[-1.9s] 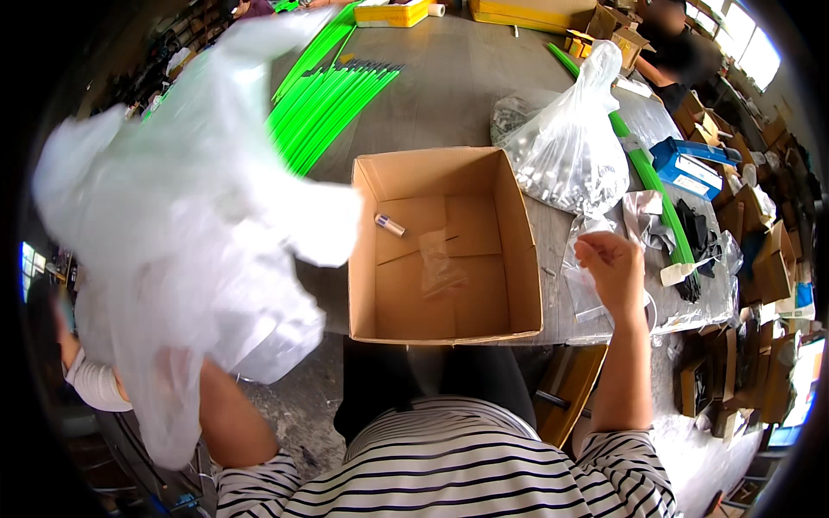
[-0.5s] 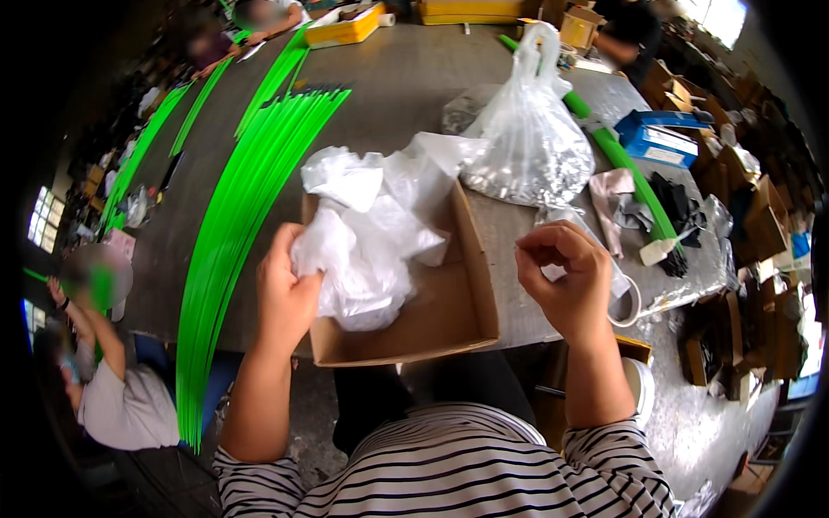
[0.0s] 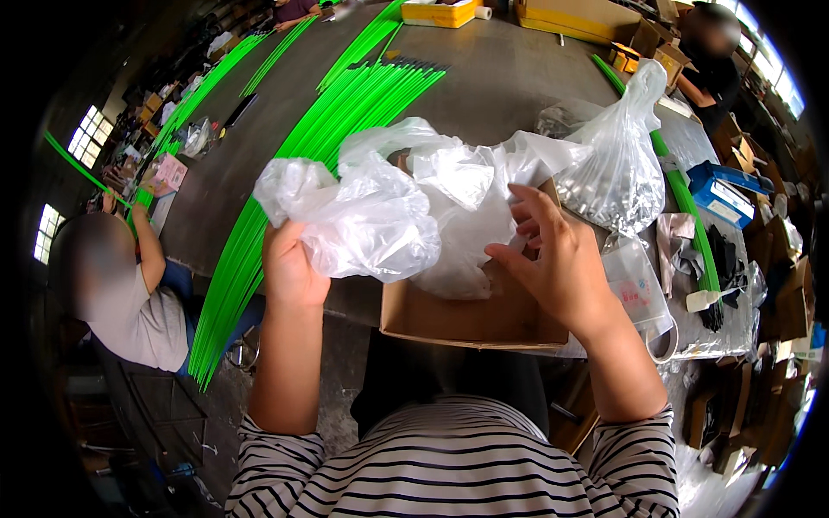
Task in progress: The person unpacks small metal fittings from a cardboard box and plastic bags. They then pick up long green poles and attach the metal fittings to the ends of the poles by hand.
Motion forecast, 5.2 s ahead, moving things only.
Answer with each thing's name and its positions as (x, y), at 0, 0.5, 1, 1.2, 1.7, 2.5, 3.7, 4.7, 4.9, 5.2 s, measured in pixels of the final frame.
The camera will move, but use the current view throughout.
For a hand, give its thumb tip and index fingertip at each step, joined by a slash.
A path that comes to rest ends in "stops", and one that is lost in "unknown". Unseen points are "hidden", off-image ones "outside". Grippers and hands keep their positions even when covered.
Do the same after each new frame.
open cardboard box: (473, 291) (473, 291) (473, 291) (473, 291) (473, 291) (473, 291) (486, 250) stops
white plastic bag with handles: (339, 214) (294, 245) (240, 165) (215, 139) (213, 162) (471, 51) (505, 100) stops
crumpled white plastic bag: (386, 240) (389, 298) (371, 282) (323, 234) (300, 244) (477, 98) (544, 131) stops
thin empty white plastic bag: (473, 194) (474, 204) (498, 245) (477, 203) (554, 138) (465, 278) (494, 260) (492, 219) stops
flat clear zip bag: (635, 287) (635, 287) (635, 287) (635, 287) (635, 287) (635, 287) (635, 265) (474, 284) stops
small zip bag with metal fittings: hidden hidden hidden hidden hidden hidden (615, 277) (610, 270) (602, 272) (606, 256)
left hand: (306, 206)/(307, 175) (281, 245)/(311, 177) (218, 201)/(261, 142) (180, 170)/(208, 130) (182, 192)/(192, 165) (460, 55)/(447, 45) (445, 237)/(467, 202) (482, 301)/(484, 268) (477, 300)/(479, 268) (473, 295)/(477, 266)
right hand: (496, 255)/(518, 199) (526, 218)/(506, 196) (457, 188)/(454, 120) (484, 225)/(490, 182) (579, 143)/(584, 133) (494, 272)/(495, 250) (653, 274)/(662, 279) (608, 241)/(628, 240) (606, 243)/(620, 247) (648, 223)/(640, 242)

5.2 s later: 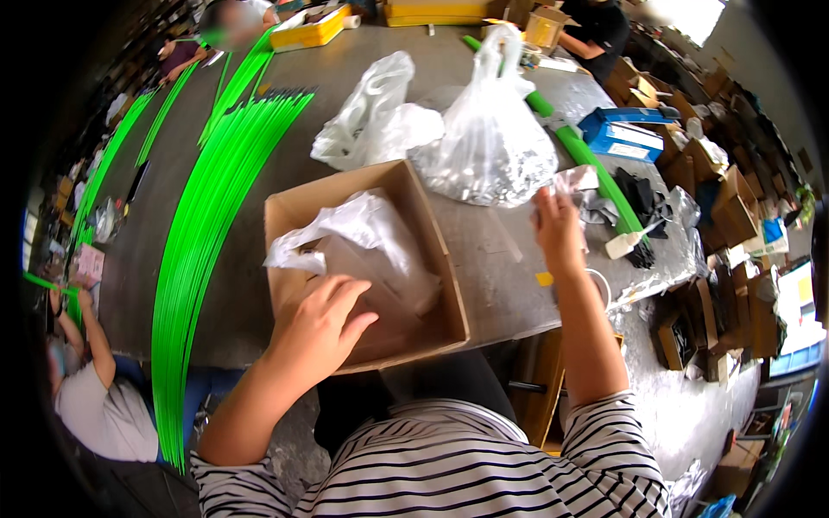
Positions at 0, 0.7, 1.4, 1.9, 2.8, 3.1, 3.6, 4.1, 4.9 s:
thin empty white plastic bag: (363, 240) (337, 229) (397, 214) (408, 204) (425, 209) (417, 235) (374, 188) (358, 180) (403, 237)
flat clear zip bag: (373, 282) (373, 282) (373, 282) (373, 282) (373, 282) (381, 317) (340, 238) (303, 154) (433, 292)
small zip bag with metal fittings: (499, 236) (340, 309) (340, 309) (340, 309) (340, 309) (340, 309) (340, 309) (336, 246) (304, 218)
left hand: (367, 317)/(361, 288) (323, 309)/(328, 281) (321, 264)/(325, 253) (355, 268)/(355, 259) (362, 255)/(397, 254) (353, 238)/(360, 237) (323, 195)/(317, 175) (329, 271)/(330, 265) (299, 236)/(302, 235)
right hand: (538, 189)/(535, 210) (371, 256)/(384, 241) (404, 262)/(388, 250) (409, 265)/(392, 232) (430, 262)/(434, 260) (412, 245)/(418, 244) (384, 168)/(400, 171) (380, 157)/(397, 170) (414, 219)/(402, 216)

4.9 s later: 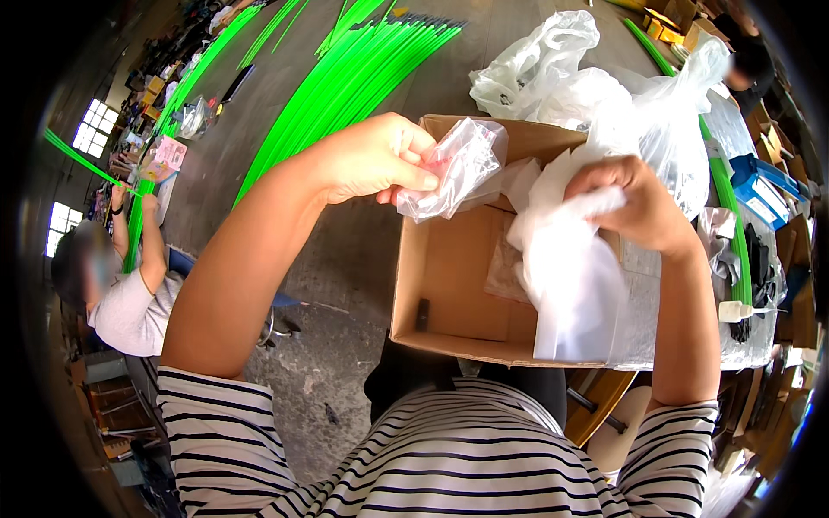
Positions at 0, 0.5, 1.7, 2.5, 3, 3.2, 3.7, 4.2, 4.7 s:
thin empty white plastic bag: (560, 227) (547, 191) stops
flat clear zip bag: (576, 304) (498, 282) (474, 293) (473, 280) (490, 213) (520, 226) (527, 226) (532, 226) (488, 247)
small zip bag with metal fittings: (453, 168) (470, 168) (503, 162) (512, 155) (527, 161) (516, 216) (521, 221) (525, 222) (516, 266)
left hand: (437, 186)/(440, 184) (457, 163)/(477, 159) (471, 167)/(514, 177) (462, 171)/(478, 156) (475, 204)/(497, 179) (473, 225)/(489, 207) (478, 225)/(486, 212) (492, 237)/(505, 210) (503, 307)/(508, 287)
right hand: (579, 212)/(566, 202) (521, 198)/(523, 175) (534, 202)/(540, 207) (509, 281)/(507, 265) (533, 211)/(547, 205) (551, 311)/(554, 312) (546, 345)/(550, 350) (549, 324)/(552, 324) (526, 305)/(532, 299)

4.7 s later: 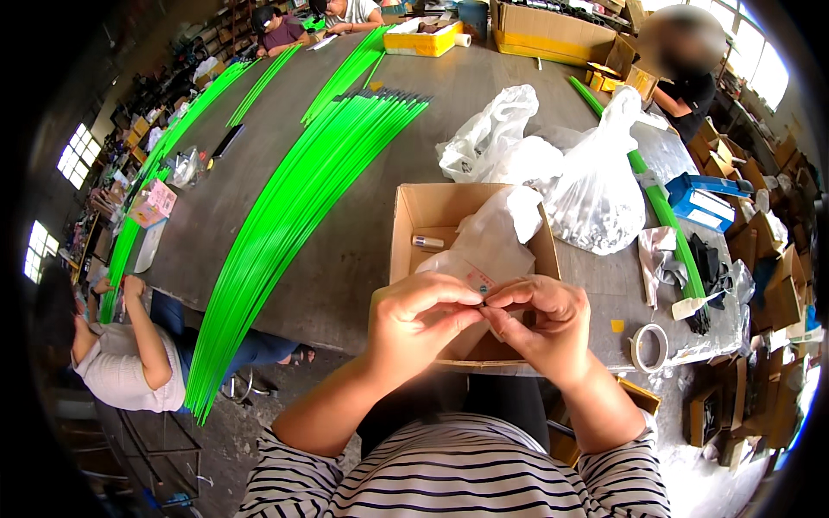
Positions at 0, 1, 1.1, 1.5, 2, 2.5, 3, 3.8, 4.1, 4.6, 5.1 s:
small dark metal fitting: (482, 303) (464, 304) (464, 304) (465, 308) (450, 300) (433, 282) (458, 302) (467, 317) (469, 320) stops
left hand: (474, 315)/(476, 298) (461, 311)/(461, 290) (461, 310)/(461, 290) (460, 315)/(462, 295) (448, 307)/(452, 288) (414, 282)/(428, 273) (446, 305)/(449, 295) (461, 325)/(460, 312) (464, 331)/(462, 315) (458, 322)/(461, 310) (461, 320)/(467, 309)
right hand: (491, 312)/(494, 306) (481, 321)/(488, 301) (481, 321)/(487, 301) (486, 322)/(489, 308) (486, 326)/(490, 312) (481, 326)/(484, 315) (475, 321)/(480, 311) (469, 326)/(475, 316) (470, 327)/(475, 313) (475, 329)/(487, 321) (477, 331)/(485, 315)

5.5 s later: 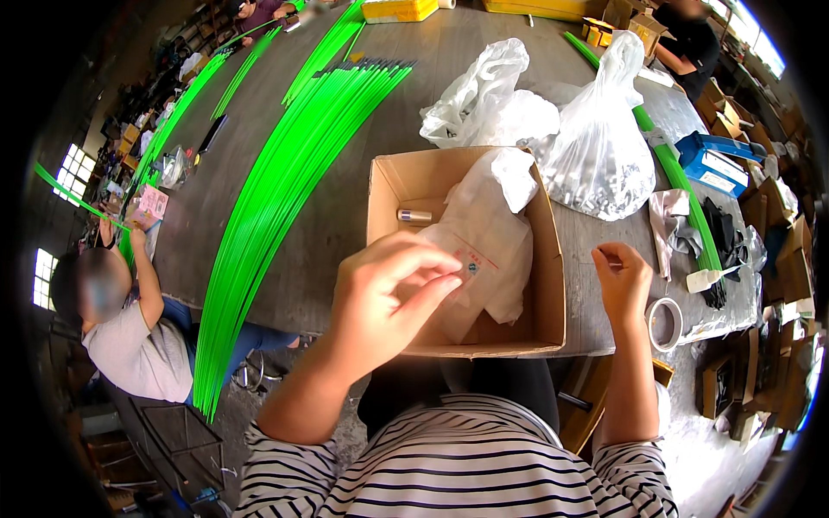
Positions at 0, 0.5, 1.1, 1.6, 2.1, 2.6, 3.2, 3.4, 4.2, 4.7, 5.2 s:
open cardboard box: (466, 250) (466, 250) (466, 250) (466, 250) (466, 250) (466, 250) (466, 250) (466, 250) (458, 248) (477, 290) (644, 283)
thin empty white plastic bag: (496, 220) (496, 220) (496, 220) (496, 220) (496, 220) (496, 220) (432, 205) (693, 141) stops
flat clear zip bag: (456, 278) (424, 264) (423, 240) (452, 239) (477, 257) (433, 259) (435, 308) stops
small zip bag with metal fittings: (469, 265) (419, 245) (418, 253) (450, 261) (462, 285) (432, 264) hidden hidden (423, 275) stops
left hand: (453, 283)/(457, 267) (415, 226)/(422, 223) (410, 211)/(423, 199) (424, 226)/(445, 216) (424, 253)/(445, 260) (419, 244)/(445, 226) (445, 211)/(436, 193) (482, 306)/(478, 275) (383, 306)/(379, 269) (360, 345)/(382, 300) (479, 324)/(510, 258)
right hand: (601, 254)/(605, 253) (596, 247)/(601, 247) (597, 248)/(602, 248) (598, 247)/(604, 247) (598, 247)/(604, 247) (598, 248)/(605, 248) (597, 248)/(602, 249) (594, 248)/(599, 248) (600, 242)/(603, 239) (648, 273)/(655, 272) (647, 310)/(650, 311)

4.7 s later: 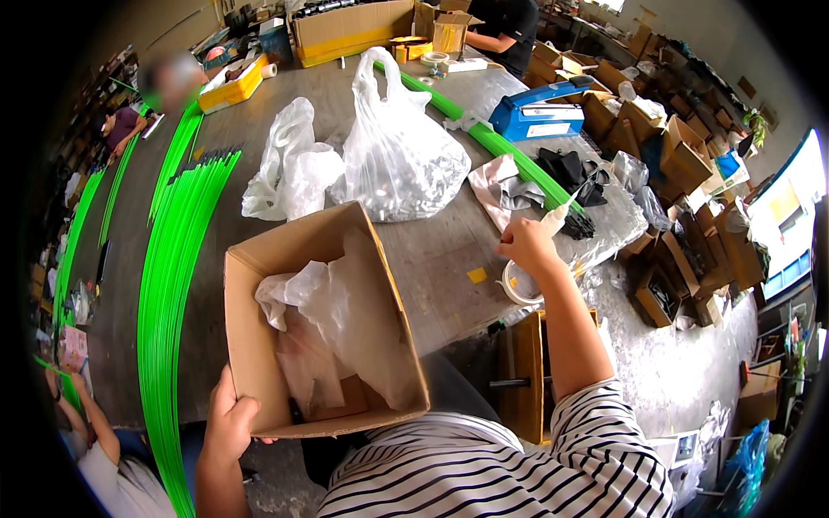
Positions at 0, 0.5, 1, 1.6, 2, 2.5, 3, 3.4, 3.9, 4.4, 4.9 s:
open cardboard box: (324, 324) (434, 254) (508, 85) (500, 112) stops
crumpled white plastic bag: (312, 177) (312, 177) (312, 177) (312, 177) (323, 203) (338, 235) (330, 243) stops
bundle of long green poles: (171, 278) (171, 278) (171, 278) (171, 278) (171, 278) (171, 278) (171, 278) (159, 375) (163, 376) (162, 375) (174, 415)
left hand: (252, 402)/(256, 360) (289, 344)/(305, 286) (472, 92)/(467, 98) (470, 156)/(463, 139) (346, 184)/(342, 141) (355, 289)/(347, 259) (242, 357)/(214, 337) (196, 427)/(154, 424) (183, 429)/(165, 427) (194, 451)/(190, 452) outside
right hand: (501, 243)/(509, 239) (505, 275)/(510, 274) (461, 295)/(473, 301) (464, 297)/(474, 302) (473, 291)/(481, 294) (409, 289)/(408, 264) (353, 311)/(336, 278) (336, 334)/(325, 322) (326, 334)/(319, 321) (306, 360)/(280, 349) (209, 434)/(163, 431)

